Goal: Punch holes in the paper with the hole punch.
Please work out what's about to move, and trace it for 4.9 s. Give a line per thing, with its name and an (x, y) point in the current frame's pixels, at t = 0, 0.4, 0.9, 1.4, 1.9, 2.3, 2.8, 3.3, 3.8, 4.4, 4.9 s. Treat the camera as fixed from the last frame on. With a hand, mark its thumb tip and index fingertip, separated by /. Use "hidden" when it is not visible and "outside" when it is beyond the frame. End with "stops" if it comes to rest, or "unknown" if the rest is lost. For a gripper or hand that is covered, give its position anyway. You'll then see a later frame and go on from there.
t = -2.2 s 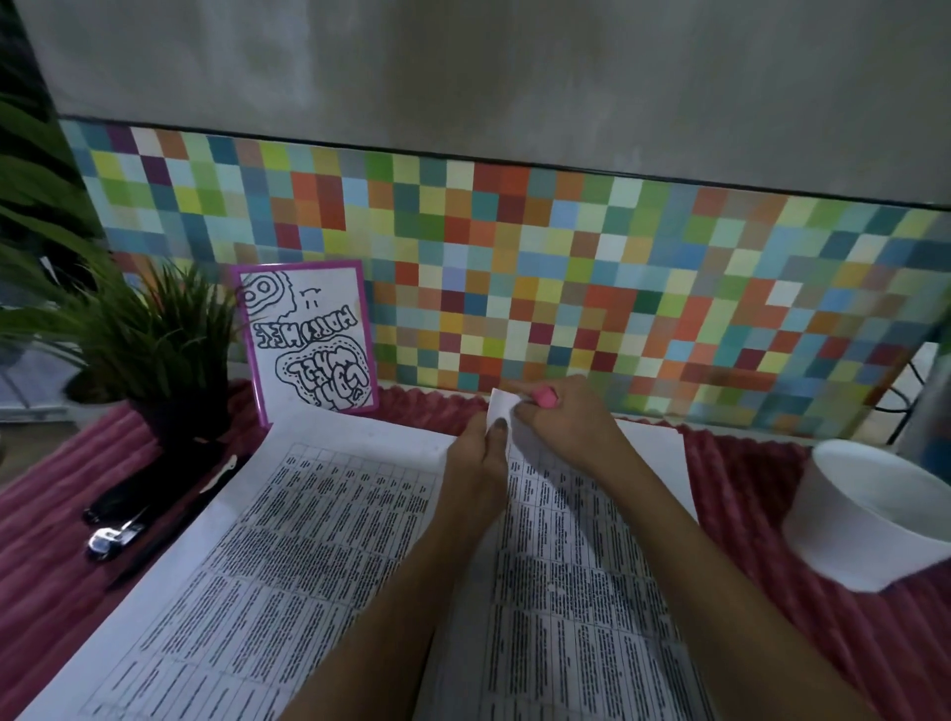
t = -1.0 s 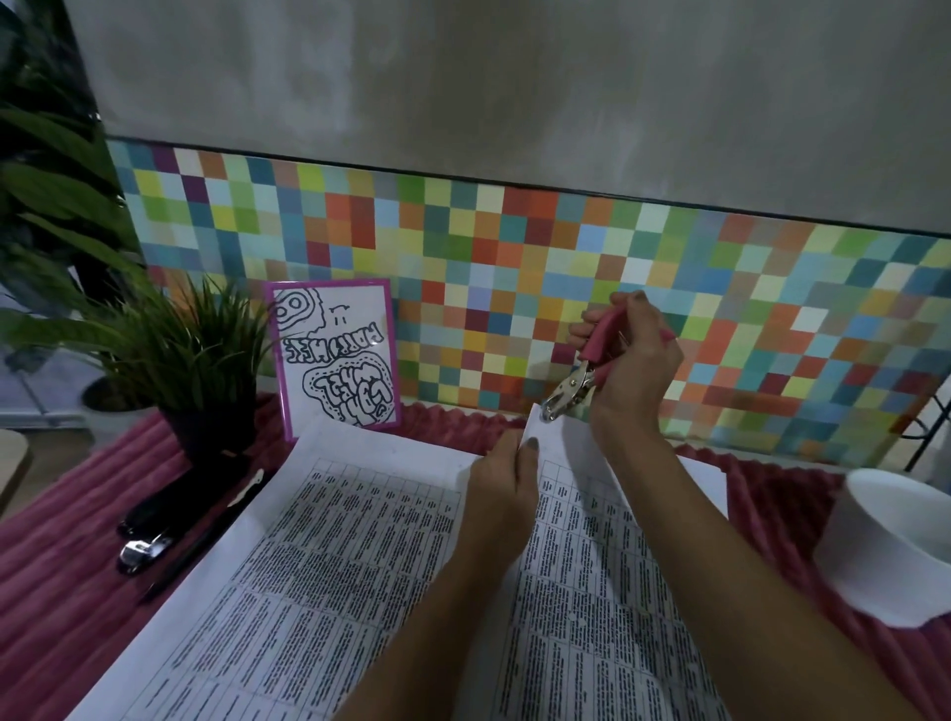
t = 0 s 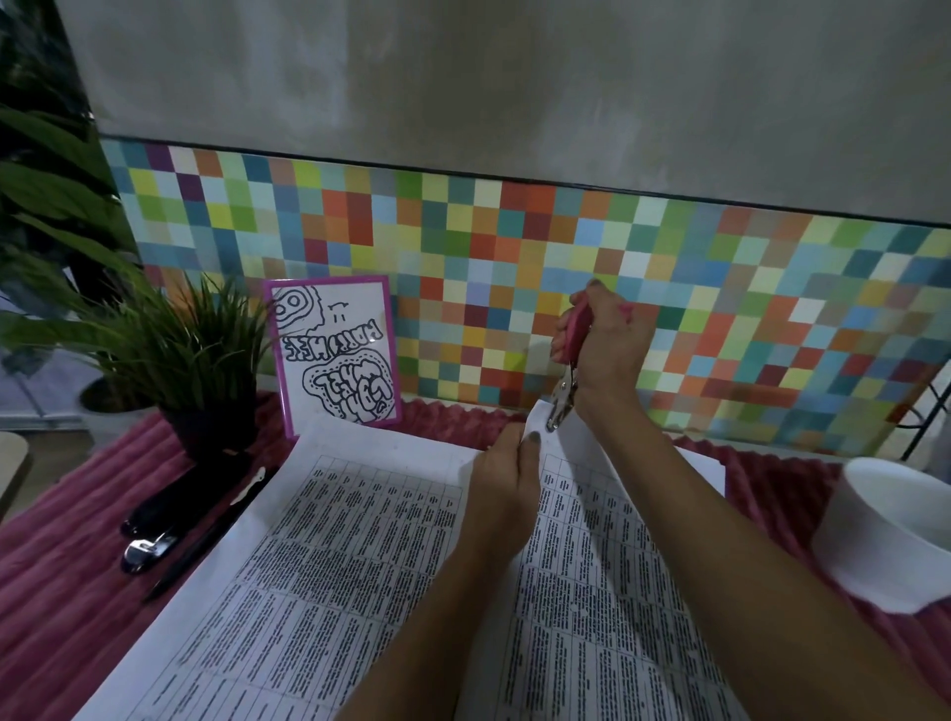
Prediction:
pink-handled hole punch: (571, 366) (570, 373) (596, 387) (647, 392) (642, 394) (642, 396) (652, 419) (704, 416) (700, 418) (698, 422) (791, 452)
printed paper sheet: (587, 598) (585, 602) (591, 603) (600, 613) (601, 614) (604, 616) (593, 623) (585, 625) (591, 624) (604, 624) (599, 594)
left hand: (533, 434)/(544, 455) (534, 437)/(547, 457) (530, 430)/(535, 450) (523, 430)/(530, 451) (525, 430)/(534, 452) (563, 451)/(566, 441) (560, 446)/(525, 475) (554, 452)/(546, 477) (541, 447)/(519, 407) (667, 461)/(663, 462) (657, 408)/(649, 420)
right hand: (591, 285)/(568, 307) (594, 297)/(568, 325) (595, 314)/(581, 330) (665, 325)/(649, 332) (666, 322)/(645, 326) (672, 322)/(655, 342) (652, 341)/(636, 343) (724, 348)/(704, 349) (721, 343)/(707, 360) (722, 350)/(703, 351) (722, 413)/(717, 375)

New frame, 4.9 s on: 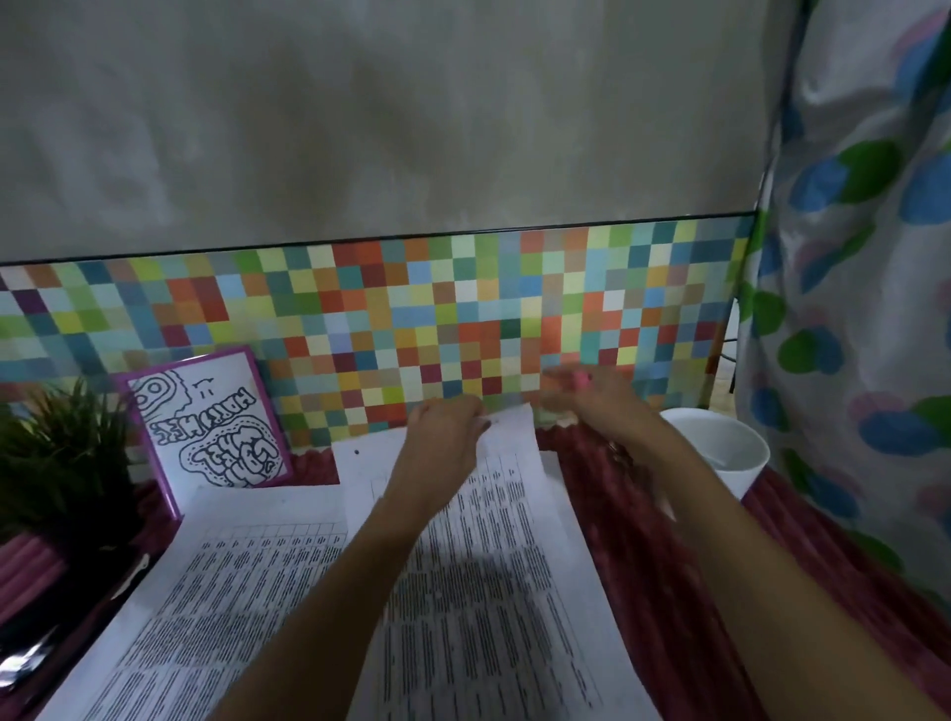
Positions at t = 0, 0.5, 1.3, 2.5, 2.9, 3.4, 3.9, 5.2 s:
pink-handled hole punch: (597, 421) (614, 420) (618, 458) (341, 550) (343, 546) (449, 456) (444, 453) (446, 446)
printed paper sheet: (468, 583) (465, 432) (465, 412) (166, 687) (191, 670) (182, 624) stops
blank white paper sheet: hidden (446, 664) (446, 664) (446, 664) (446, 664) (444, 556) (424, 548) (414, 564)
left hand: (487, 411)/(486, 422) (446, 292)/(385, 225) (409, 386)/(414, 378) (143, 655)/(108, 622) (143, 622)/(120, 626) (420, 500)/(390, 495) (408, 504)/(399, 496) (394, 478)/(392, 476)
right hand: (539, 402)/(536, 371) (574, 356)/(567, 359) (585, 378)/(583, 388) (340, 569)/(352, 568) (345, 558)/(355, 541) (444, 470)/(453, 475) (439, 482)/(451, 472) (439, 468)/(449, 476)

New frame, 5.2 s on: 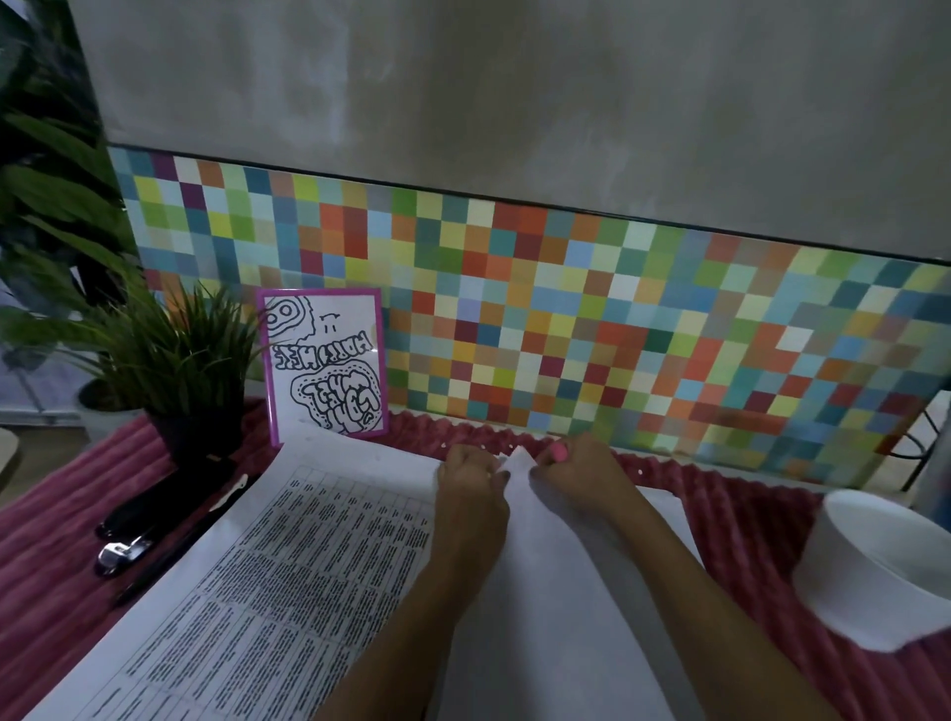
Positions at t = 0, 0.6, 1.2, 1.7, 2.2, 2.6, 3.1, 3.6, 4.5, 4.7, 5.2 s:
pink-handled hole punch: (560, 452) (560, 444) (594, 429) (571, 388) (556, 395) (554, 400) (602, 415) (615, 412) (615, 421) (617, 426) (676, 445)
blank white paper sheet: (550, 595) (555, 623) (542, 618) (552, 611) (541, 614) (537, 615) (549, 620) (559, 630) (574, 650) (584, 650) (621, 659)
left hand: (501, 471)/(497, 467) (507, 465)/(499, 483) (510, 457)/(488, 492) (517, 457)/(505, 494) (516, 457)/(504, 493) (514, 453)/(503, 491) (505, 448)/(495, 489) (505, 448)/(489, 490) (586, 466)/(589, 443) (580, 466)/(582, 459) (588, 461)/(586, 462)
right hand: (547, 474)/(556, 485) (537, 454)/(540, 466) (578, 370)/(588, 336) (607, 327)/(591, 334) (578, 319)/(555, 333) (583, 318)/(562, 350) (602, 345)/(593, 355) (637, 331)/(614, 350) (650, 339)/(626, 365) (647, 346)/(625, 360) (690, 364)/(671, 374)

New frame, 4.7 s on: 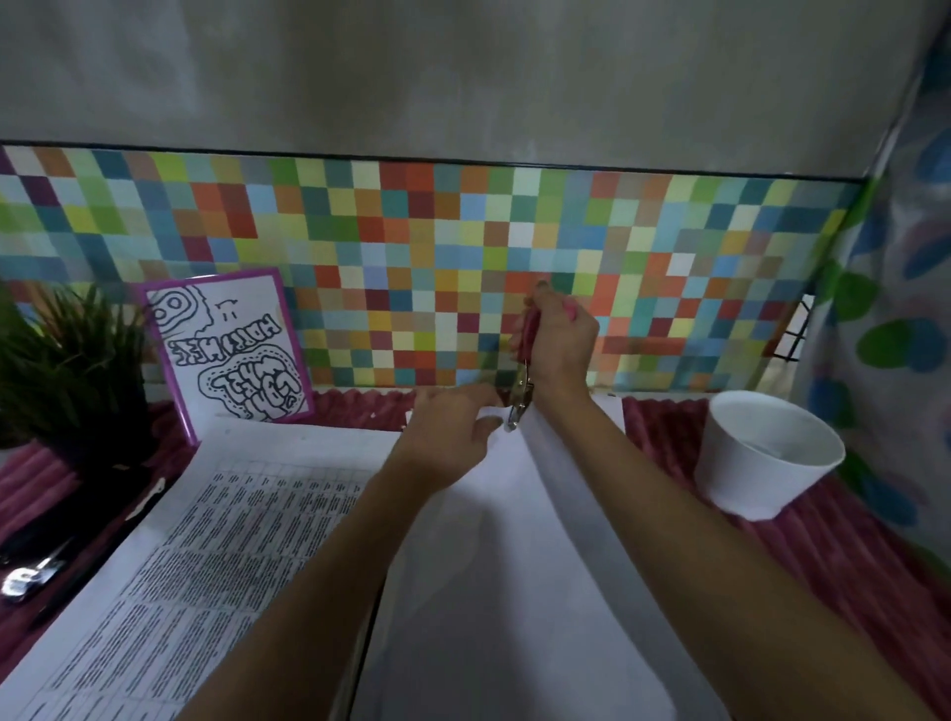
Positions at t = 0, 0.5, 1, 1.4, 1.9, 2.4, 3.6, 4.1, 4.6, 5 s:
pink-handled hole punch: (525, 367) (579, 376) (584, 374) (587, 378) (577, 378) (596, 385) (717, 386) (685, 420) (559, 402) (357, 517)
blank white paper sheet: (490, 565) (501, 563) (496, 566) (504, 566) (502, 568) (509, 567) (574, 286) (566, 334) (350, 323) (246, 595)
left hand: (496, 411)/(499, 404) (502, 404)/(501, 406) (495, 407)/(494, 406) (549, 407)/(542, 409) (548, 411)/(546, 409) (563, 412)/(559, 414) (452, 323)/(429, 310) (442, 377)/(435, 367) (175, 310)/(186, 302) (91, 595)/(89, 591)
right hand: (541, 288)/(523, 304) (581, 299)/(567, 311) (600, 295)/(574, 317) (608, 302)/(584, 318) (601, 299)/(579, 331) (604, 318)/(594, 327) (674, 286)/(695, 301) (642, 334)/(683, 354) (482, 323)/(485, 338) (348, 534)/(364, 535)

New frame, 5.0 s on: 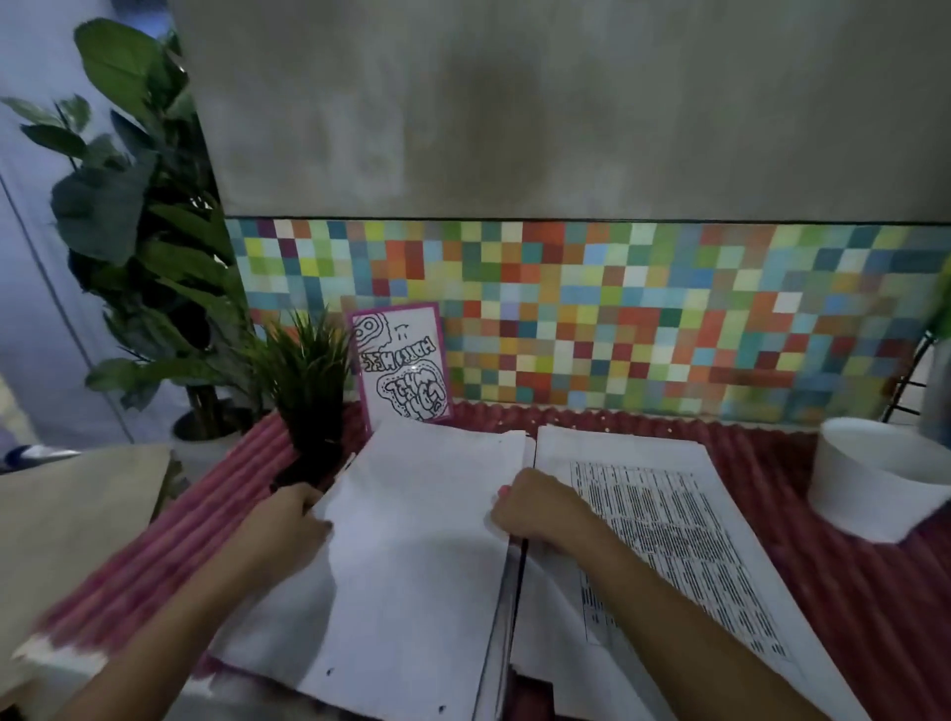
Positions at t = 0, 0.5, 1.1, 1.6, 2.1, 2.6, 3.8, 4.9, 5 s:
pink-handled hole punch: (504, 492) (499, 507) (605, 429) (598, 421) (612, 407) (609, 389) (596, 350) (641, 369) (650, 367)
blank white paper sheet: (409, 550) (420, 549) (392, 516) stops
printed paper sheet: (661, 543) (661, 543) (661, 543) (623, 509) (625, 508) (616, 503) stops
left hand: (327, 520)/(327, 517) (318, 530)/(305, 557) (566, 438)/(556, 427) (563, 434)/(556, 430) (565, 426)/(562, 437) (558, 403)/(564, 416) (565, 401)/(571, 420) stops
right hand: (499, 503)/(507, 508) (496, 518)/(507, 503) (591, 457)/(602, 455) (583, 449)/(593, 445) (597, 429)/(612, 429) (590, 395)/(599, 409) (606, 295)/(592, 303) (640, 316)/(632, 323) (652, 315)/(643, 324)

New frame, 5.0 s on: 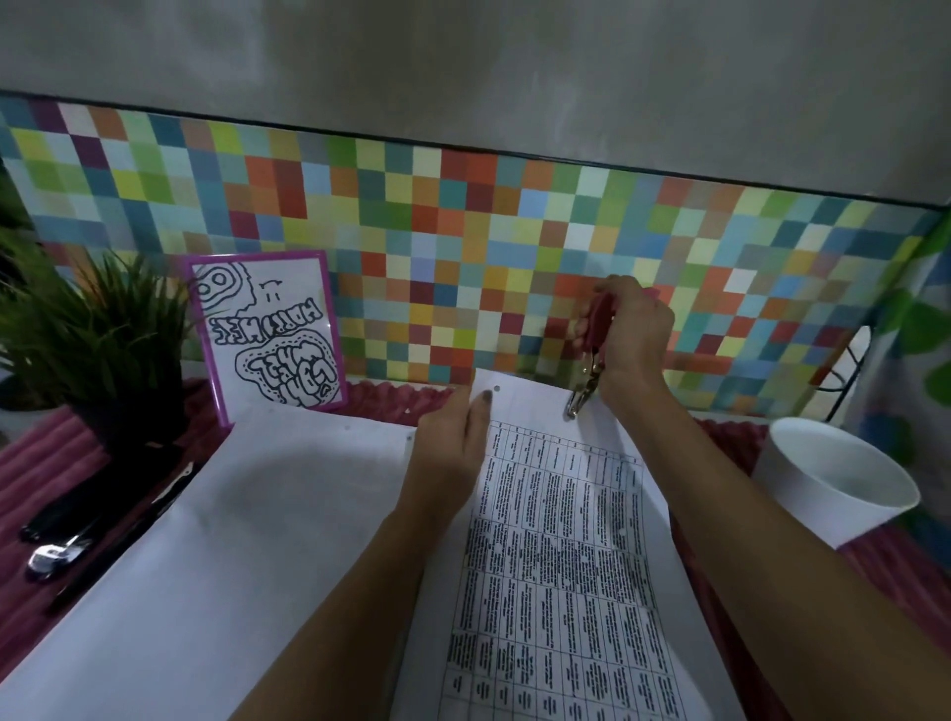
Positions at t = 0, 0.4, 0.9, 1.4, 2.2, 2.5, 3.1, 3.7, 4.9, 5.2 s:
pink-handled hole punch: (591, 355) (594, 354) (569, 371) (571, 381) (625, 378) (635, 373) (623, 375) (701, 417) (811, 384) (627, 425)
printed paper sheet: (550, 562) (550, 564) (548, 580) (546, 588) (548, 583) (552, 580) (543, 589) (540, 562) (649, 274) (352, 382)
left hand: (487, 394)/(487, 426) (488, 398)/(491, 427) (538, 422)/(534, 407) (540, 426)/(539, 432) (523, 420)/(527, 423) (589, 412)/(583, 384) (600, 405)/(599, 419) (575, 375)/(571, 386) (473, 304)/(474, 320) (219, 312)/(218, 309)
right hand: (599, 289)/(587, 300) (613, 285)/(595, 299) (579, 289)/(566, 308) (574, 303)/(564, 305) (643, 311)/(628, 315) (653, 301)/(636, 310) (644, 306)/(635, 319) (645, 363)/(641, 323) (785, 262)/(812, 313) (532, 333)/(548, 340)

